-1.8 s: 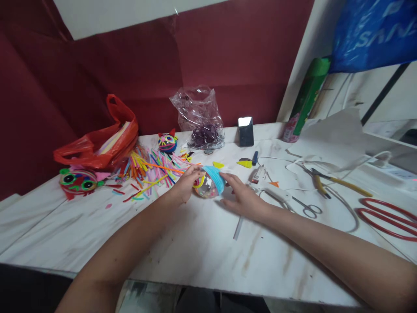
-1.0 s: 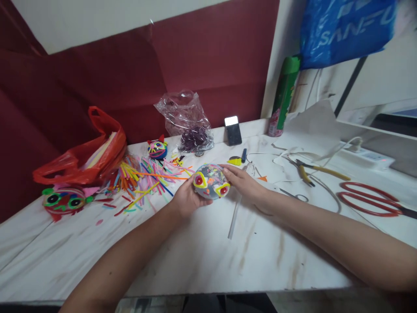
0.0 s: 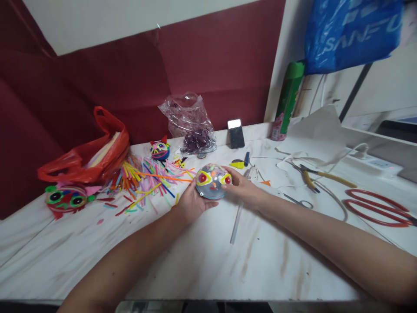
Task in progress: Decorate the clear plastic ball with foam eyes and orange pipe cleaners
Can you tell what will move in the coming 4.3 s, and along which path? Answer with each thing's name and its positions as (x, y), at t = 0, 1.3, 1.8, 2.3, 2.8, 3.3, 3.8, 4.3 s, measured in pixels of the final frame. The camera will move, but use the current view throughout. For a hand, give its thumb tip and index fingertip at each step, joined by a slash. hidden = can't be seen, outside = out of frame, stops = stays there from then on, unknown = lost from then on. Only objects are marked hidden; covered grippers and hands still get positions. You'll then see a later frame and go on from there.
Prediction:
left hand: (196, 177)/(210, 178) (209, 184)/(206, 180) (198, 177)/(207, 180) (210, 184)/(203, 181) (208, 184)/(203, 181) (202, 181)/(202, 178) (196, 178)/(202, 173) (197, 178)/(203, 175)
right hand: (220, 186)/(217, 169) (222, 191)/(215, 173) (222, 186)/(215, 173) (222, 185)/(215, 173) (218, 188)/(214, 175) (216, 194)/(221, 168) stops

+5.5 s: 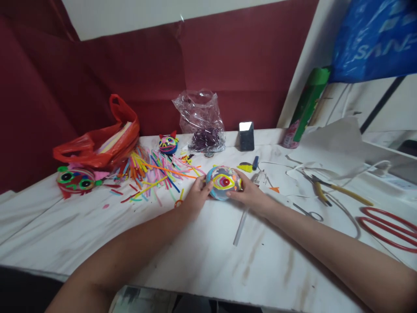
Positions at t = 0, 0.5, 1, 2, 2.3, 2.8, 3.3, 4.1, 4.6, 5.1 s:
clear plastic ball with yellow foam eyes: (223, 183) (223, 183) (221, 185) (214, 181) stops
white hot glue gun: (255, 180) (255, 180) (255, 180) (257, 182) (258, 183) (262, 182) (251, 189) stops
left hand: (214, 181)/(211, 178) (207, 175)/(210, 179) unknown
right hand: (225, 193)/(228, 170) (227, 191)/(226, 173) (223, 193)/(227, 174) (265, 188)/(264, 180) (269, 195)/(268, 190) (258, 189)/(251, 195) (249, 198)/(244, 203) (250, 200)/(248, 206) stops

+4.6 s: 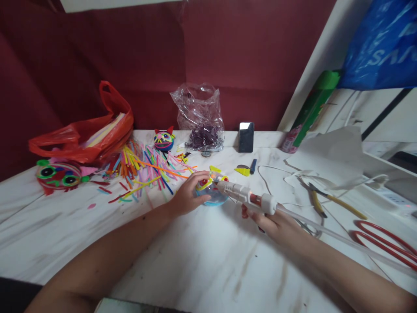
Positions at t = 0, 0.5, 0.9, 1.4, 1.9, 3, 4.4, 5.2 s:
clear plastic ball with yellow foam eyes: (211, 190) (212, 190) (212, 190) (213, 189) (213, 190) (218, 197) (214, 199) (220, 197)
white hot glue gun: (251, 199) (253, 199) (266, 196) (288, 166) (271, 184) stops
left hand: (211, 196)/(212, 179) (211, 197)/(212, 179) (211, 197)/(212, 179) (212, 197)/(211, 179) (211, 197)/(211, 179) (213, 195)/(210, 184) (215, 198)/(214, 192) (215, 194)/(216, 192)
right hand: (250, 213)/(246, 217) (251, 212)/(246, 216) (258, 205)/(247, 209) (279, 178)/(279, 175) (277, 191)/(280, 190) (227, 196)/(222, 184) (223, 202)/(215, 195) (230, 196)/(225, 187)

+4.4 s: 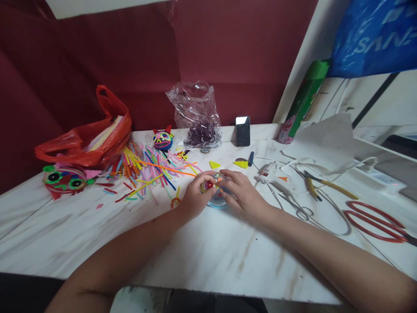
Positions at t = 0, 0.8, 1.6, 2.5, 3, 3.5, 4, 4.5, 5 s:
large red-handled scissors: (391, 228) (391, 228) (391, 228) (398, 226) (314, 173) (224, 160) stops
blue pen-like craft tool: (251, 158) (251, 158) (251, 158) (251, 158) (251, 158) (251, 158) (249, 155) (246, 151) (241, 188)
right hand: (223, 192)/(216, 186) (229, 186)/(224, 179) (322, 177)/(321, 182) (364, 217)/(374, 220) (309, 172)/(299, 173) (223, 168)/(219, 168) (244, 158)/(247, 155) (248, 158)/(246, 157) (250, 185)/(249, 190)

